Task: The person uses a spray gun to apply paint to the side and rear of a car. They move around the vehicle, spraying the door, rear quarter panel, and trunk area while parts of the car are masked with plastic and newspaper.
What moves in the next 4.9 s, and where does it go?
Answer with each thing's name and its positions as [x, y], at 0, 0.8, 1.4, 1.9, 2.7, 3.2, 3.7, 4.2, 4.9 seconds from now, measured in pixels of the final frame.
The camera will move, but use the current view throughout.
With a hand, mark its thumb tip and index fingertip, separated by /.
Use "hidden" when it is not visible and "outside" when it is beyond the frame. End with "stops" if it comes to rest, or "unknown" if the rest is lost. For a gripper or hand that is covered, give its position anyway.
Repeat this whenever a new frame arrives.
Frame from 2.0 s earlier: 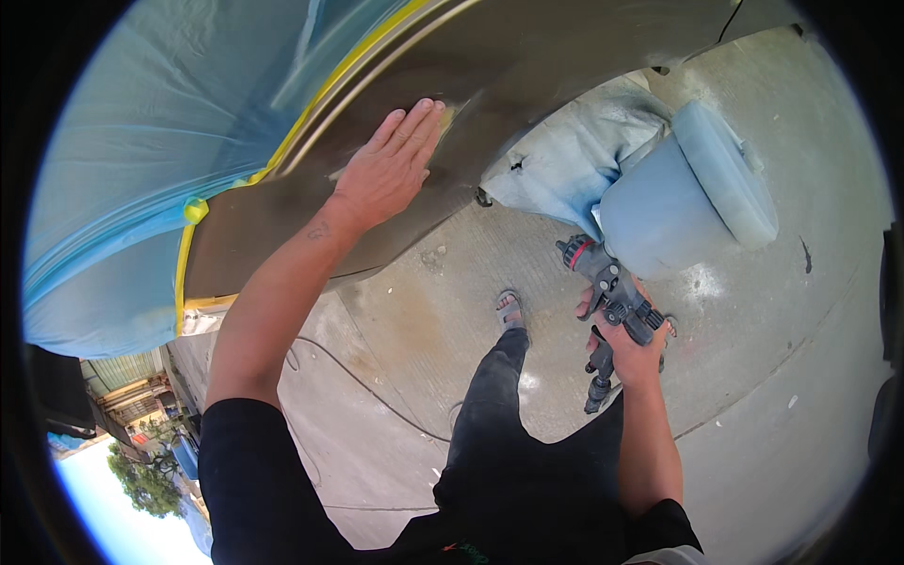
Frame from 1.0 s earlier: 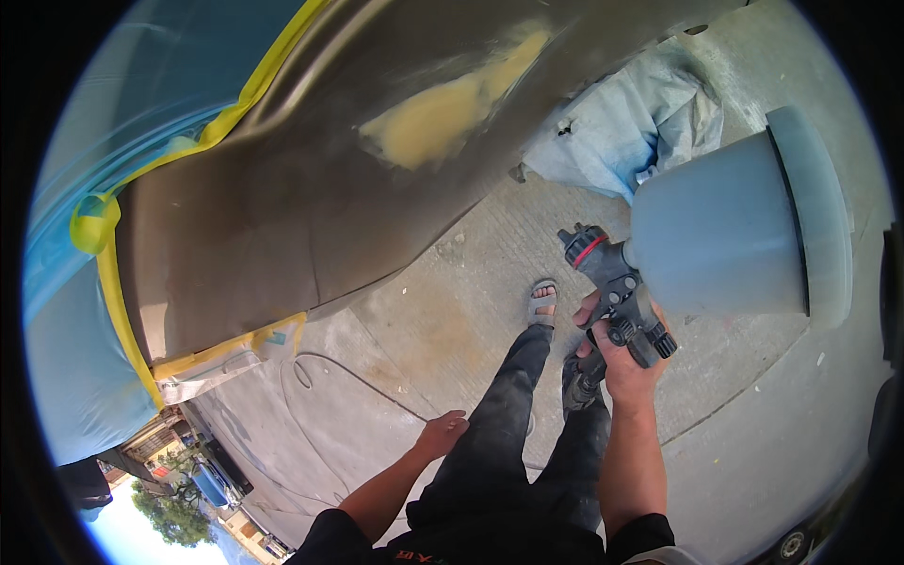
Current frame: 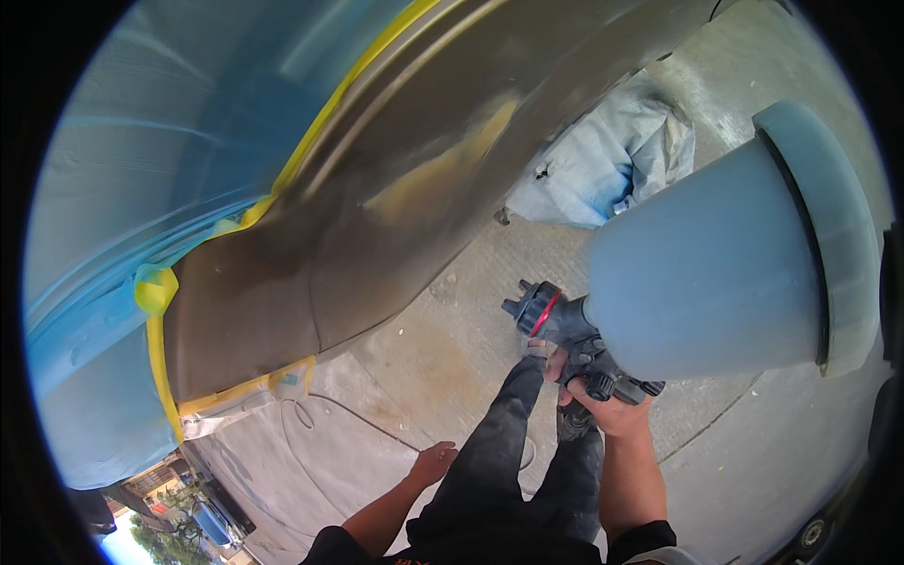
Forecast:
paint spray gun with white cup: [593, 332] [651, 289] [628, 317] [650, 292] hidden hidden hidden hidden hidden
black air hose: [367, 421] [371, 414] [363, 414] [371, 419] [873, 190] hidden hidden [819, 72] [811, 81]
left hand: [456, 451]/[452, 445] [452, 451]/[449, 445] [453, 447]/[450, 441] [445, 433]/[445, 433] [629, 345]/[620, 352] [678, 283]/[666, 295] [702, 291]/[697, 315] [690, 290]/[684, 313] [681, 295]/[667, 308]
right hand: [575, 379]/[578, 340] [632, 327]/[636, 295] [590, 360]/[595, 329] [635, 333]/[638, 294] unknown

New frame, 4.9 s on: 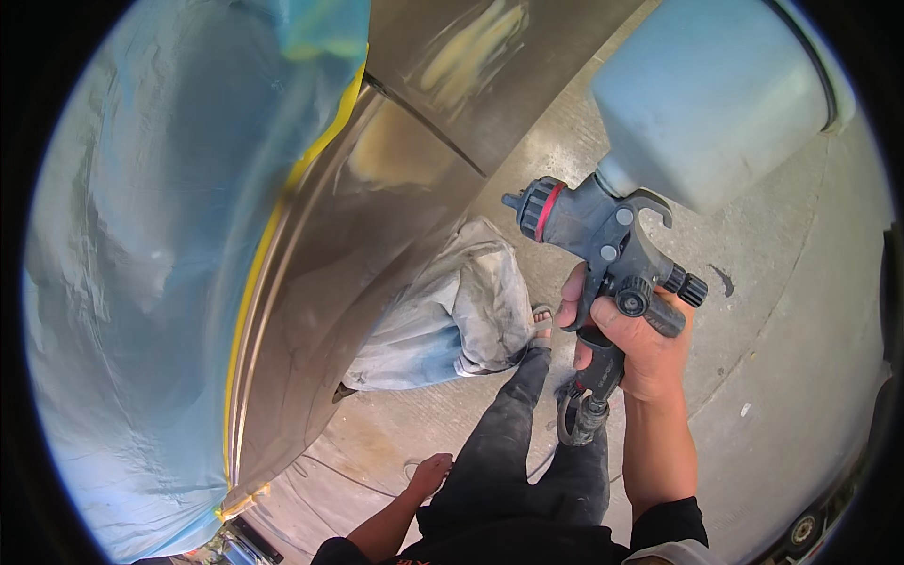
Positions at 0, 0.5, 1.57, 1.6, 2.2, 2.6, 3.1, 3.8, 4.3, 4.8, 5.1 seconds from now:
paint spray gun with white cup: [610, 233] [611, 241] [692, 205] [702, 191] [652, 206] [791, 140] hidden hidden hidden hidden [836, 96]
black air hose: [353, 482] [358, 483] [379, 468] [380, 466] hidden hidden hidden hidden hidden hidden [813, 149]
left hand: [450, 458]/[452, 458] [449, 457]/[449, 469] [445, 455]/[447, 456] [445, 455]/[447, 454] [443, 439]/[446, 441] [469, 377]/[471, 381] [566, 286]/[558, 301] unknown
right hand: [591, 307]/[591, 250] [591, 313]/[596, 243] [679, 256]/[684, 183] [684, 251]/[690, 179] [637, 251]/[641, 201] [788, 172]/[779, 146] unknown

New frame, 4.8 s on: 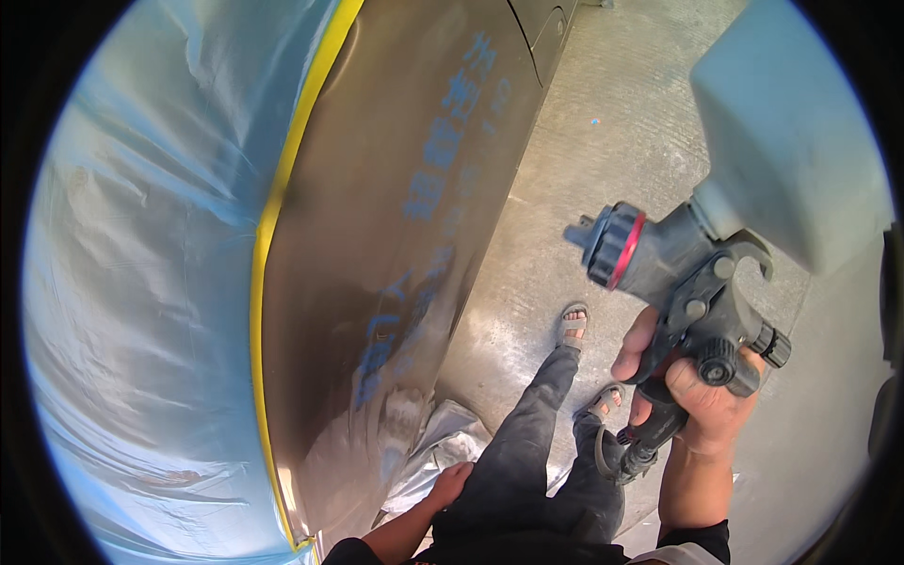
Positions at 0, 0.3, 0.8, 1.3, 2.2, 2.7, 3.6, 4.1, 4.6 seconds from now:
paint spray gun with white cup: [699, 275] [819, 274] [832, 379] [836, 413] [766, 523] [784, 480] hidden hidden hidden
black air hose: hidden [711, 436] outside outside outside [738, 537] hidden hidden hidden
left hand: [470, 464]/[473, 466] [498, 470]/[504, 475] [615, 504]/[615, 504] [650, 521]/[639, 521] [476, 178]/[427, 154] [721, 193]/[689, 154] [789, 234]/[769, 225] [791, 244]/[783, 252] [763, 63]/[754, 68]
right hand: [675, 353]/[666, 297] [809, 309]/[802, 284] [826, 401]/[825, 385] [830, 430]/[827, 426] [746, 540]/[758, 527] [769, 497]/[772, 488] unknown

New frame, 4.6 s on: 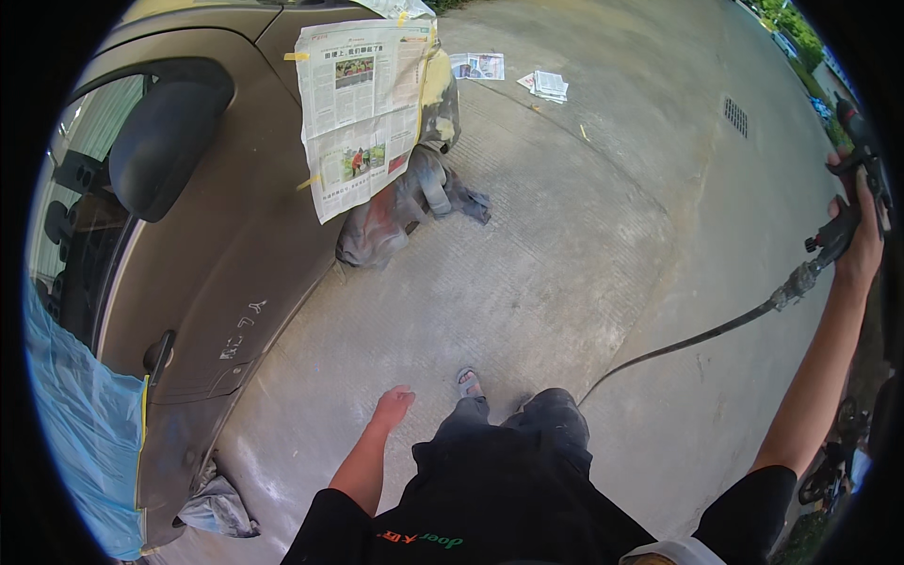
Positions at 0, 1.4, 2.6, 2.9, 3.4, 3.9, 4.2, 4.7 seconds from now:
paint spray gun with white cup: hidden [503, 33] [535, 97] [502, 112] [502, 136] [507, 149] [496, 168] [503, 165]
black air hose: hidden [562, 54] [566, 98] [537, 125] [536, 161] [537, 178] [527, 202] [511, 190]
left hand: [409, 399]/[408, 394] [487, 119]/[468, 105] [482, 190]/[471, 189] [545, 190]/[534, 197] [518, 229]/[504, 232] [504, 274]/[492, 271] [494, 290]/[481, 282] [473, 300]/[462, 296]

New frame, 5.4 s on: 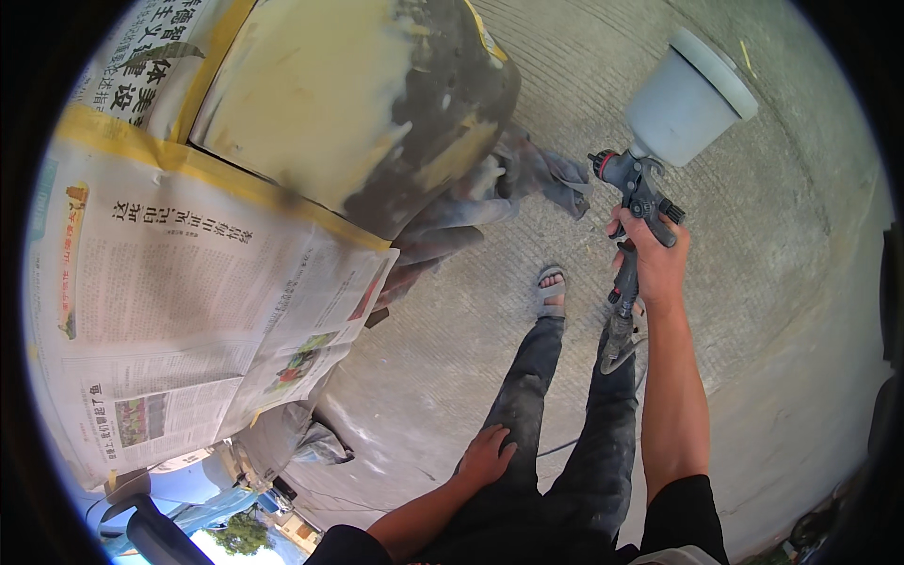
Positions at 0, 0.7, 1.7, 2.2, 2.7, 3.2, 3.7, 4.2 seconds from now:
paint spray gun with white cup: [636, 177] [643, 149] outside hidden hidden hidden hidden outside
black air hose: [558, 448] [562, 469] [794, 398] hidden hidden hidden hidden [760, 36]
left hand: [513, 445]/[506, 429] [513, 440]/[508, 428] [527, 437]/[529, 431] [580, 437]/[581, 432] [611, 439]/[611, 434] [609, 445]/[610, 442] [612, 460]/[613, 454] [603, 464]/[605, 459]
right hand: [624, 216]/[619, 211] [638, 202]/[631, 192] [726, 19]/[701, 19] unknown

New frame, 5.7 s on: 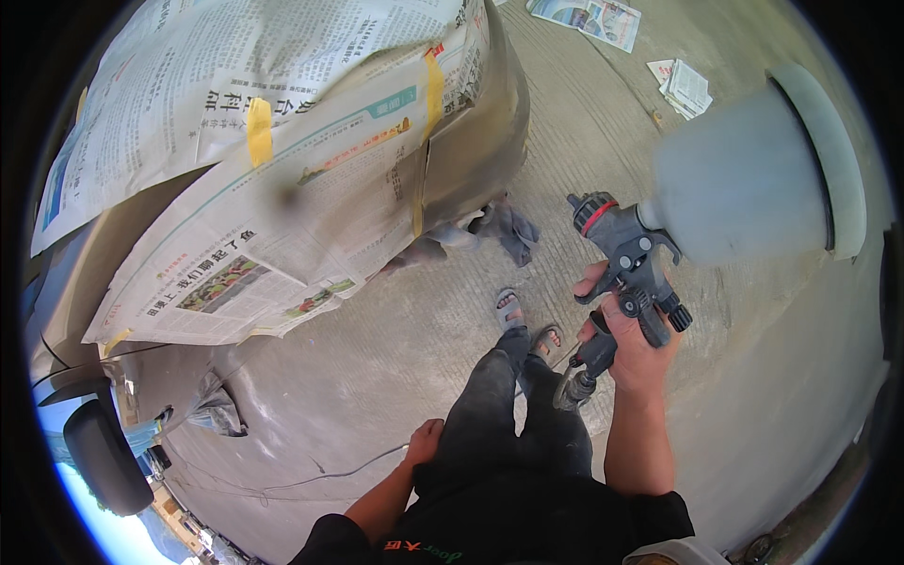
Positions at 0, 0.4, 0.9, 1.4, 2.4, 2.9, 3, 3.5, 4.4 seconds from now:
paint spray gun with white cup: [633, 243] [531, 292] [494, 338] [511, 297] [576, 248] [622, 205] [620, 198] [601, 181] [626, 184]
black air hose: [360, 468] [326, 513] [384, 457] [526, 382] [517, 396] [610, 361] [610, 345] [583, 317] [584, 373]
left hand: [440, 422]/[441, 421] [405, 430]/[408, 428] [347, 418]/[350, 421] [357, 421]/[355, 414] [382, 429]/[376, 424] [394, 414]/[396, 415] [405, 408]/[405, 409] [435, 392]/[438, 396] [641, 449]/[634, 444]
right hand: [605, 298]/[615, 258] [504, 330]/[520, 301] [454, 366]/[471, 345] [488, 315]/[490, 305] [561, 279]/[558, 266] [619, 233]/[611, 224] [623, 224]/[615, 211] [601, 204]/[596, 192] [627, 209]/[627, 180]

